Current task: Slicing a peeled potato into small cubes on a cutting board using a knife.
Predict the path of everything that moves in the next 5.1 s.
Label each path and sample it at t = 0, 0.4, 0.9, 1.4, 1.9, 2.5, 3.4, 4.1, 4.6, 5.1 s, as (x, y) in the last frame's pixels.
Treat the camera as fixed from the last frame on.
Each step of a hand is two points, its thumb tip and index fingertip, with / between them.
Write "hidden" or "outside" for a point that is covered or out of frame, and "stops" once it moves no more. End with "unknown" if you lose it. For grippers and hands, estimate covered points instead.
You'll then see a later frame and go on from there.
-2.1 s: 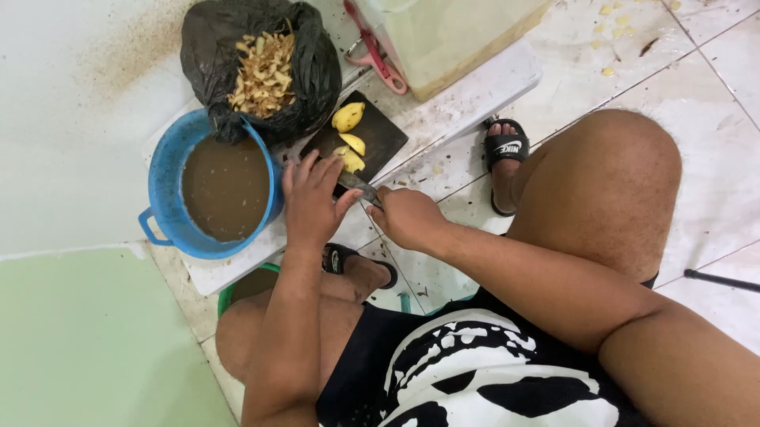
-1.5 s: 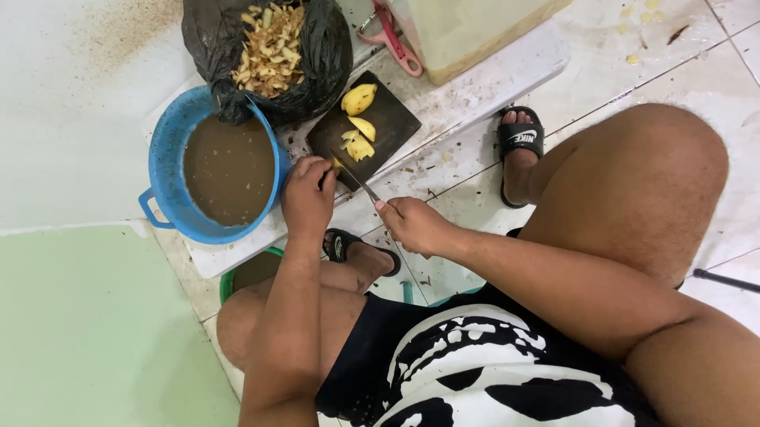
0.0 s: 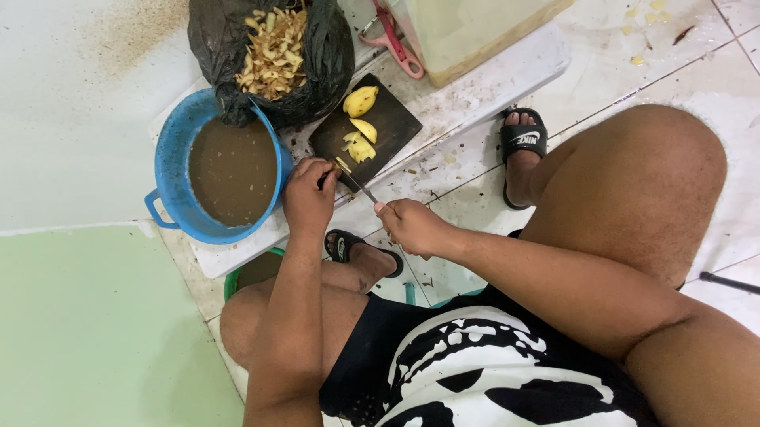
right hand: (385, 205)/(389, 236) (383, 200)/(388, 234) (381, 193)/(385, 224) (381, 203)/(386, 235) (374, 197)/(379, 224) (383, 205)/(388, 233) (374, 196)/(382, 224) (379, 202)/(386, 233) stops

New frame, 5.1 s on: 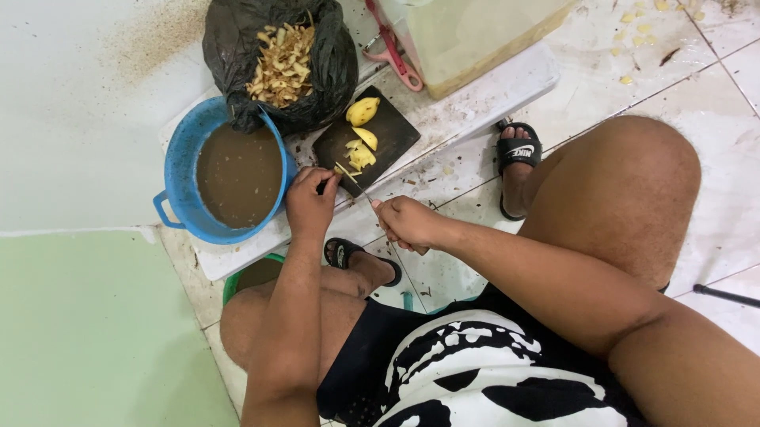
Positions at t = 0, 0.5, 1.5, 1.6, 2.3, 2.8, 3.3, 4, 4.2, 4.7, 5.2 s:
left hand: (334, 178)/(334, 174) (331, 178)/(332, 175) (327, 171)/(323, 156) (345, 177)/(341, 161) (336, 181)/(330, 164) (326, 180)/(322, 171) (332, 182)/(325, 175) (332, 184)/(331, 179) stops
right hand: (381, 204)/(386, 232) (375, 205)/(383, 232) (376, 194)/(390, 208) (382, 196)/(393, 203) (389, 216)/(389, 239) (399, 221)/(398, 242) (397, 207)/(398, 227) (391, 218)/(389, 243) (389, 218)/(388, 241) (378, 210)/(381, 235) (382, 208)/(381, 230)

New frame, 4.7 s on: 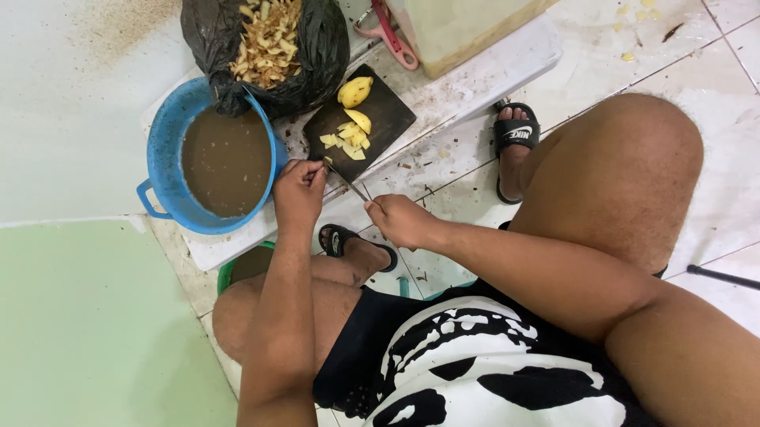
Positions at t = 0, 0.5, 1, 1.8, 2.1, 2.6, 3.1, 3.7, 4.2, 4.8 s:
kitchen knife: (351, 186) (353, 181) (352, 191) (352, 193) (350, 191) (352, 179) (374, 176) (373, 182) (354, 182) (358, 147)
peeled potato wedge: (359, 120) (359, 120) (359, 120) (359, 120) (359, 120) (359, 120) (359, 120) (330, 115) (303, 111) (316, 162)
left hand: (323, 173)/(322, 166) (326, 174)/(324, 169) (323, 176)/(321, 169) (323, 177)/(324, 173) (324, 177)/(322, 171) (324, 171)/(324, 167) (356, 166)/(344, 151) (349, 127)/(361, 115) (304, 115)/(300, 107) (332, 170)/(313, 173)
right hand: (373, 203)/(376, 228) (377, 201)/(376, 224) (375, 206)/(379, 231) (377, 209)/(377, 236) (373, 208)/(378, 233) (375, 195)/(377, 219) (386, 194)/(401, 197) (390, 202)/(402, 202) (383, 206)/(386, 204) (380, 175)/(388, 166)

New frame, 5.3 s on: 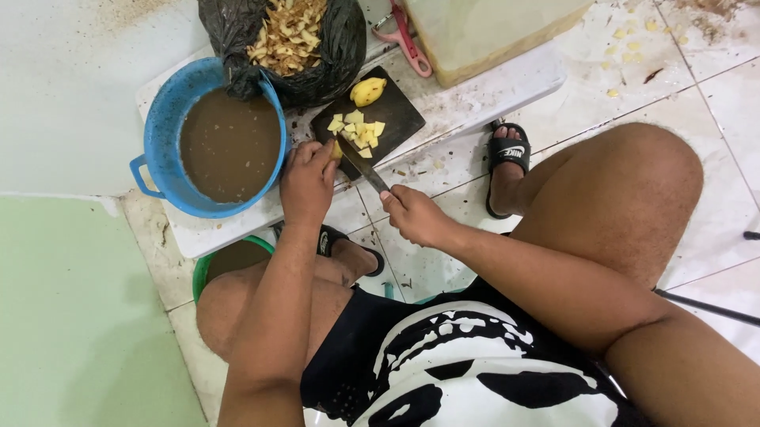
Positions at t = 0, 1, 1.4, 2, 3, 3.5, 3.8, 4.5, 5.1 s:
kitchen knife: (366, 170) (361, 180) (358, 174) (364, 179) (356, 177) (362, 177) (359, 180) (357, 182) (353, 174)
right hand: (388, 192)/(387, 213) (385, 204)/(379, 229) (379, 196)/(374, 219) (386, 200)/(379, 221) (373, 194)/(373, 219) (381, 194)/(378, 219) (379, 197)/(377, 222) (377, 200)/(376, 225) (370, 189)/(369, 213)

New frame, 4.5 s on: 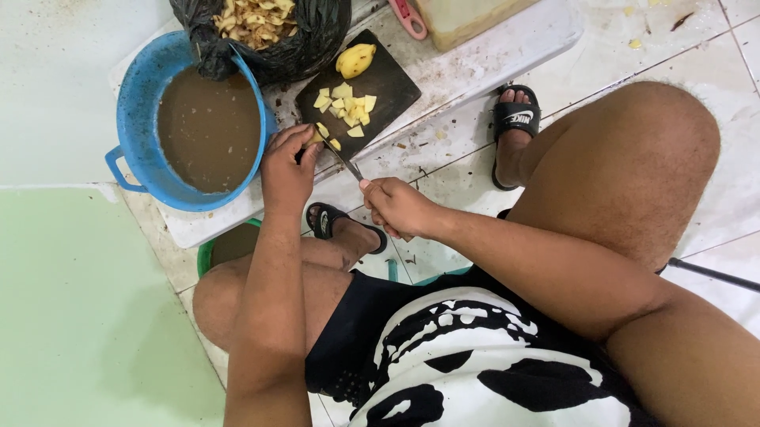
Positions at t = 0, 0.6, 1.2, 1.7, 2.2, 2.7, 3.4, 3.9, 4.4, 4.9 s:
kitchen knife: (348, 165) (343, 156) (350, 143) (347, 164) (353, 120) (367, 118) (375, 125) (353, 168) (349, 172) (348, 171)
left hand: (317, 142)/(313, 129) (318, 142)/(313, 128) (319, 143)/(313, 129) (317, 142)/(311, 131) (325, 145)/(316, 129) (341, 130)/(331, 104) (338, 119)/(323, 78) (318, 157)/(317, 128) (312, 153)/(315, 130) (317, 151)/(316, 135)
right hand: (370, 183)/(370, 210) (363, 171)/(363, 197) (369, 170)/(370, 195) (369, 179)/(369, 205) (373, 149)/(388, 155) (388, 148)/(401, 148) (403, 159)/(412, 158) (376, 188)/(376, 213) (372, 190)/(378, 219) (371, 192)/(378, 221)

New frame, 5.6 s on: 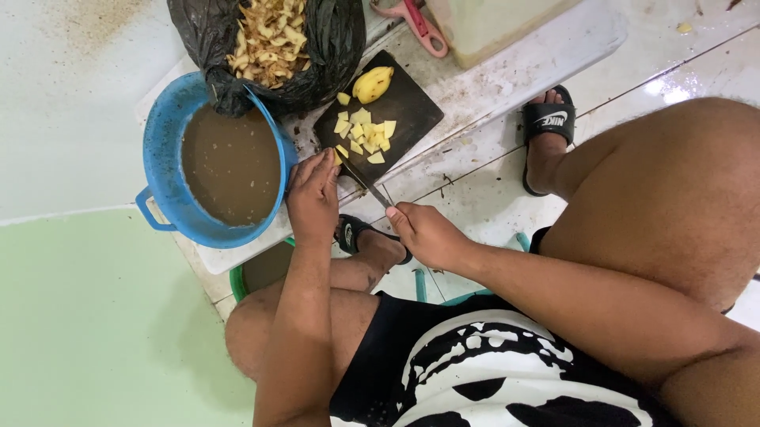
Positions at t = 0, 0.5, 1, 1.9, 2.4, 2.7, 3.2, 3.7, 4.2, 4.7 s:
kitchen knife: (368, 186) (365, 172) (367, 187) (359, 173) (363, 185) (361, 185) (355, 171) (366, 174) (363, 184) (362, 182)
left hand: (335, 167)/(333, 149) (335, 163)/(332, 148) (330, 161)/(330, 147) (329, 158)/(328, 147) (323, 160)/(325, 146) (322, 159)/(325, 147) (325, 156)/(325, 145) (333, 165)/(327, 153) (328, 169)/(328, 157) (321, 157)/(322, 138)
right hand: (396, 209)/(400, 235) (386, 191)/(389, 223) (397, 210)/(393, 237) (383, 195)/(383, 223) (388, 205)/(389, 234) (386, 207)/(388, 235) (378, 196)/(380, 223) (392, 197)/(391, 227) (387, 205)/(392, 229) (383, 203)/(389, 227)

